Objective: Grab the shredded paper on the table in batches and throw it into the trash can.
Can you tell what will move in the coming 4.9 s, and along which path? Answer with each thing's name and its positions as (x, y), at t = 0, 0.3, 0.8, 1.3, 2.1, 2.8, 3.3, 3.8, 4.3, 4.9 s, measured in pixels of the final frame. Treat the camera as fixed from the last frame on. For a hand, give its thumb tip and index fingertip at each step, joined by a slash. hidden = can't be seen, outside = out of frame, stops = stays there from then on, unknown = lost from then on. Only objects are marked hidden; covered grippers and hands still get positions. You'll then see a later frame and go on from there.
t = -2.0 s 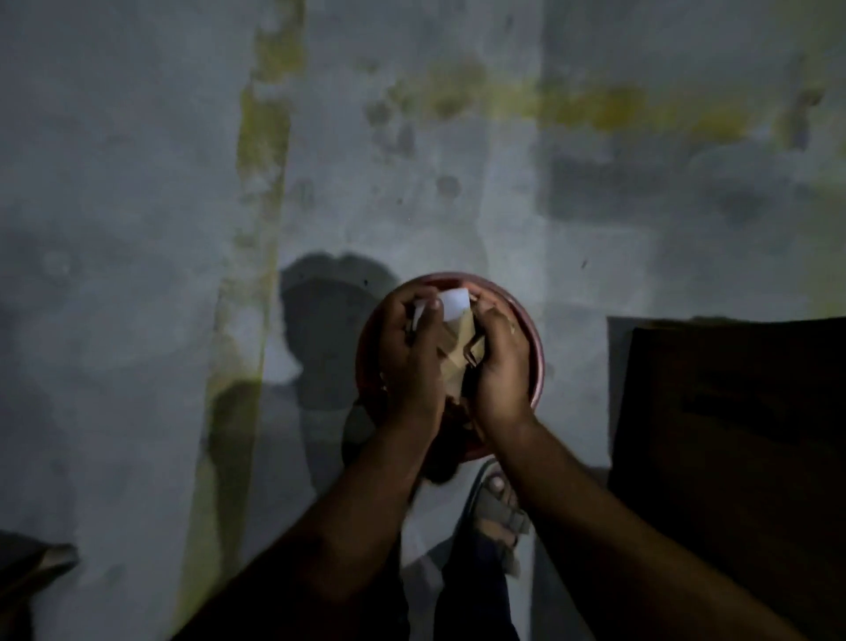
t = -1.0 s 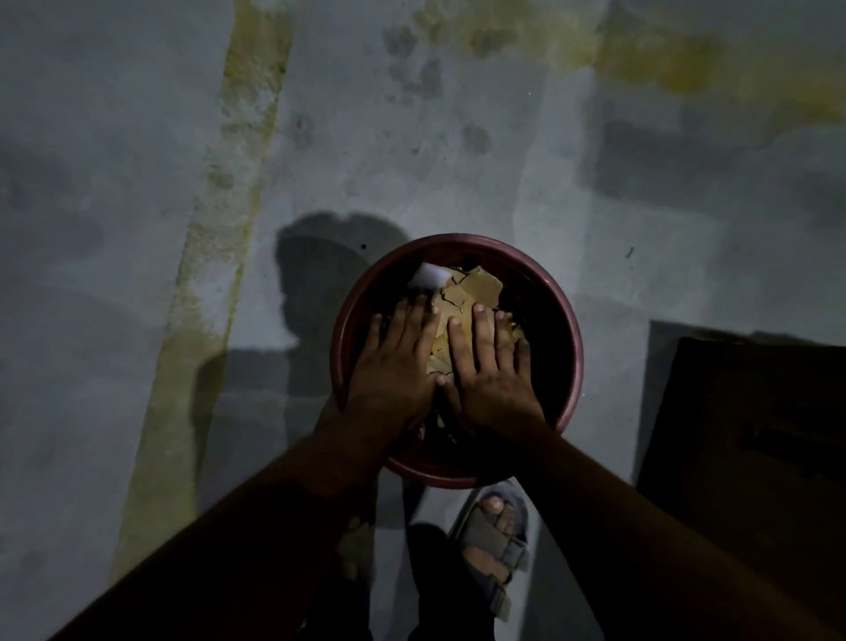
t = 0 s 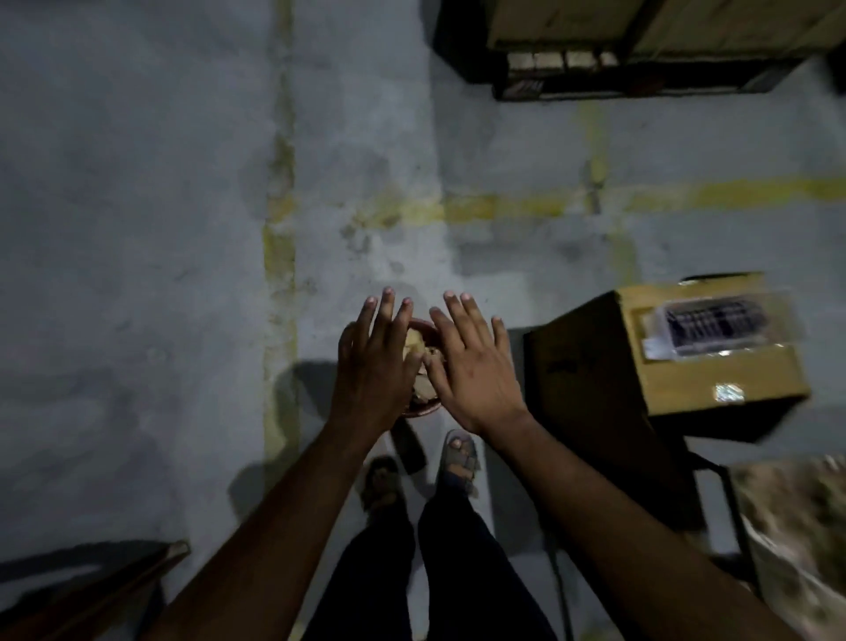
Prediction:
left hand: (417, 349)/(406, 306) (607, 445)/(611, 352) outside outside outside outside outside outside outside outside
right hand: (431, 350)/(437, 308) (624, 446)/(662, 369) outside outside outside outside outside outside outside outside

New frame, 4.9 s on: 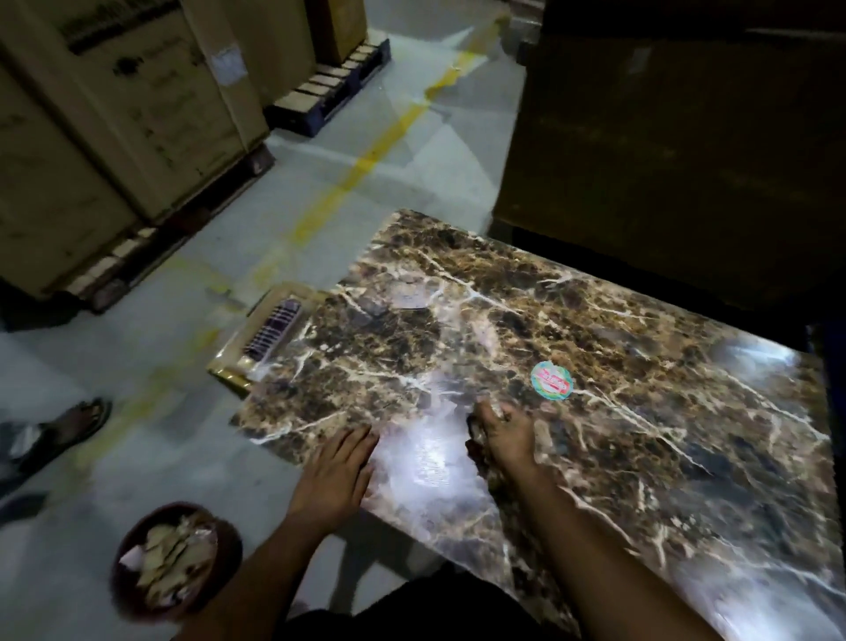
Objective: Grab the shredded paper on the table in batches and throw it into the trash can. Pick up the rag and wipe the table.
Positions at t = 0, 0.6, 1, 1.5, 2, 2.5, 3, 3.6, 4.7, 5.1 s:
small bunch of crumpled brown paper scraps: (484, 423) (111, 527) (77, 554) hidden hidden hidden hidden hidden hidden hidden
purple and white checkered rag: (272, 329) (272, 329) (272, 329) (272, 329) (272, 329) (272, 329) (272, 329) (272, 329) (280, 314) (260, 289)
left hand: (370, 465)/(373, 440) (64, 609)/(62, 578) (91, 606)/(75, 592) (146, 601)/(113, 599) (174, 584)/(148, 576) (41, 584)/(32, 565) (157, 439)/(137, 397) (309, 345)/(311, 316) (274, 328)/(272, 324) (260, 286)/(255, 289)
right hand: (476, 397)/(478, 422) (98, 537)/(111, 550) (64, 563)/(80, 556) (155, 572)/(139, 553) (174, 580)/(159, 562) (69, 570)/(69, 535) (162, 429)/(185, 381) (336, 339)/(356, 307) (259, 313)/(273, 298) (272, 292)/(284, 286)

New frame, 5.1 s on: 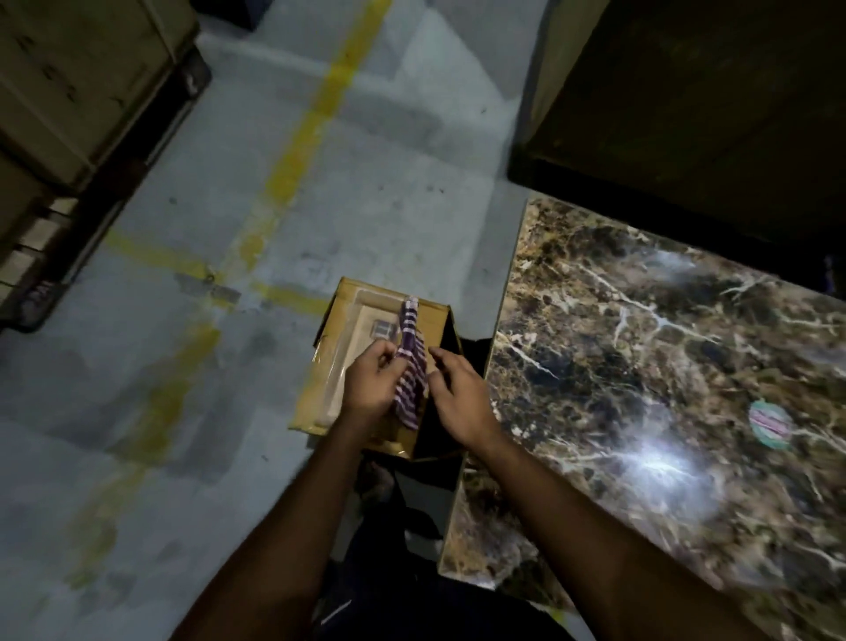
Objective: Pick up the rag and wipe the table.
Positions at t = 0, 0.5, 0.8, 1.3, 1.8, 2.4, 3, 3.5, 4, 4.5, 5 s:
purple and white checkered rag: (410, 363) (634, 443) (712, 486) (662, 447) (621, 333) (601, 295) (569, 251) (585, 265) (579, 285) (554, 314) (533, 374)
left hand: (406, 358)/(402, 365) (614, 445)/(616, 423) (693, 470)/(684, 449) (632, 416)/(630, 394) (586, 325)/(586, 293) (548, 306)/(544, 276) (537, 316)/(527, 289) (533, 338)/(523, 306) (521, 379)/(511, 348) (513, 411)/(504, 376) (495, 460)/(483, 423)
right hand: (432, 368)/(432, 347) (657, 408)/(620, 410) (731, 458)/(722, 417) (708, 426)/(699, 397) (661, 314)/(667, 294) (600, 290)/(601, 260) (550, 256)/(550, 226) (563, 260)/(567, 225) (554, 279)/(563, 243) (524, 309)/(533, 270) (505, 377)/(502, 334)

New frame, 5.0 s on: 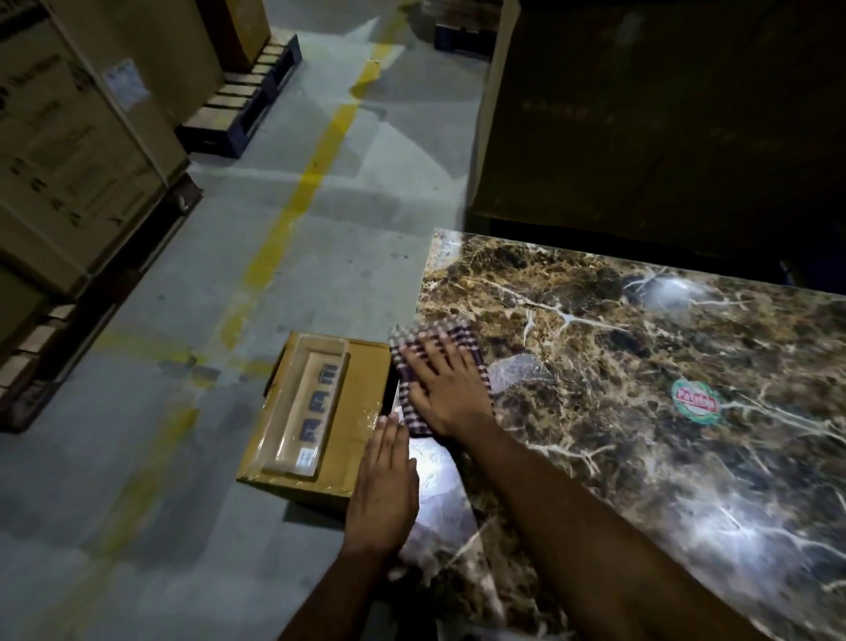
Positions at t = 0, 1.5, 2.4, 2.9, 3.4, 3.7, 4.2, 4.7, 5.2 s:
purple and white checkered rag: (440, 377) (416, 558) (520, 547) (549, 442) (550, 341) (527, 306) (563, 289) (626, 306) (641, 333)
left hand: (408, 465)/(401, 433) (352, 594)/(351, 544) (431, 483)/(430, 445) (456, 407)/(449, 373) (473, 344)/(467, 316) (483, 321)/(475, 295) (505, 297)/(497, 274) (524, 307)/(515, 281) (531, 338)/(523, 310)
right hand: (413, 382)/(409, 344) (381, 581)/(368, 525) (483, 555)/(483, 499) (518, 440)/(517, 397) (525, 338)/(522, 308) (503, 308)/(497, 280) (538, 288)/(534, 262) (599, 303)/(597, 275) (613, 328)/(611, 300)

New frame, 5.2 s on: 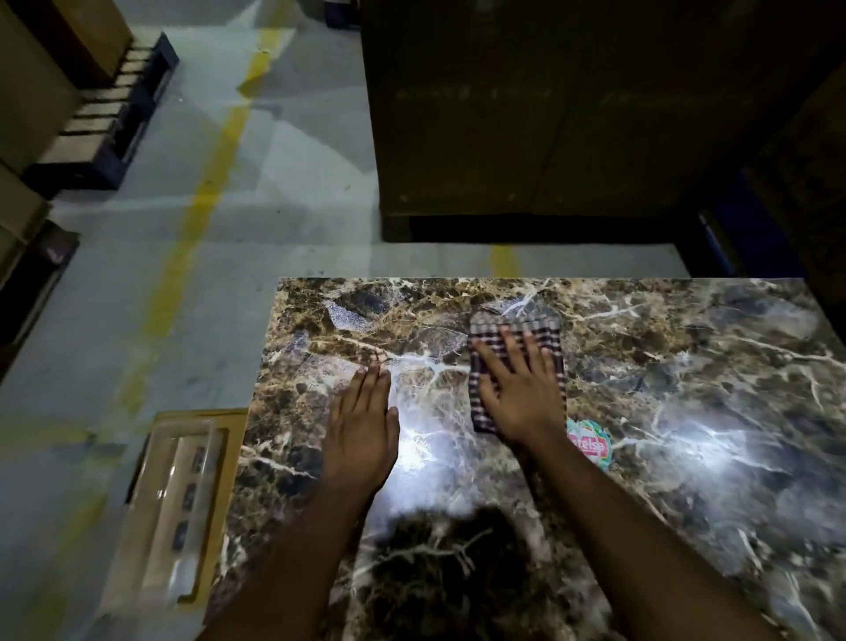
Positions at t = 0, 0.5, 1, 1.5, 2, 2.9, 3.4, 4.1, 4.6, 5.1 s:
purple and white checkered rag: (517, 374) (530, 446) (544, 502) (574, 608) outside outside outside (599, 458) (566, 392) (566, 329)
left hand: (391, 407)/(382, 371) (394, 488)/(385, 444) (389, 562)/(377, 509) (379, 632)/(369, 570) outside/(375, 632) outside outside/(478, 615) (512, 527)/(499, 496) (507, 460)/(495, 435) (504, 420)/(497, 397)
right hand: (485, 375)/(483, 337) (498, 450)/(495, 404) (504, 508)/(505, 454) (530, 610)/(528, 543) outside/(530, 607) outside outside/(596, 599) (562, 455)/(558, 408) (532, 394)/(530, 354) (532, 332)/(531, 299)

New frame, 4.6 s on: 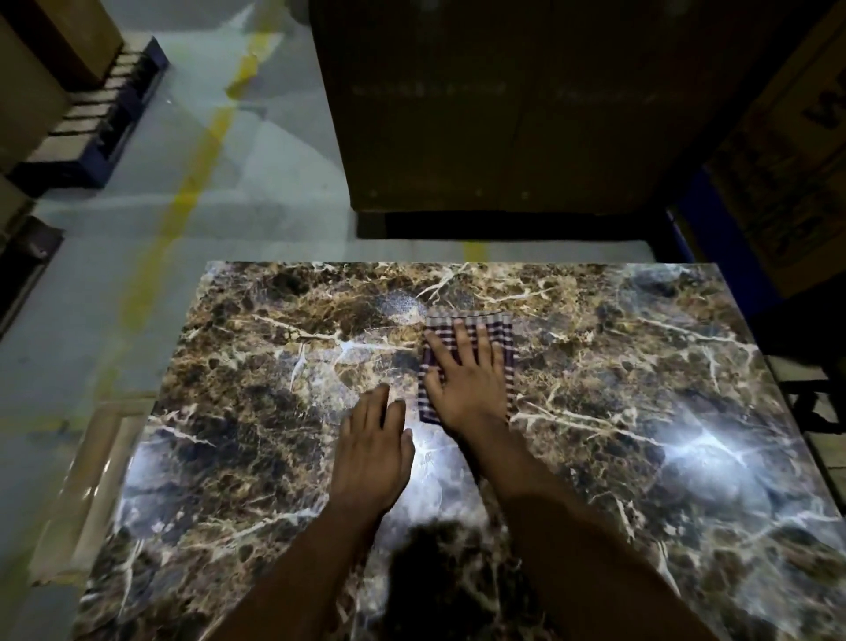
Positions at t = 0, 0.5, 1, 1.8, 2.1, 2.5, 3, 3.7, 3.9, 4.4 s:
purple and white checkered rag: (467, 369) (475, 310) (481, 292) (577, 310) (552, 368) (561, 400) (584, 477) (672, 565) (606, 575) outside
left hand: (403, 433)/(395, 409) (403, 395)/(401, 374) (419, 365)/(417, 336) (473, 389)/(467, 353) (483, 418)/(478, 382) (486, 460)/(476, 417) (493, 504)/(482, 454) (507, 583)/(490, 519) (510, 609)/(498, 543) outside/(494, 592)
right hand: (431, 370)/(435, 333) (441, 313)/(445, 282) (449, 292)/(450, 263) (547, 308)/(547, 278) (524, 373)/(525, 331) (526, 404)/(529, 358) (547, 480)/(548, 424) (631, 558)/(643, 495) (564, 570)/(573, 505) outside/(558, 564)

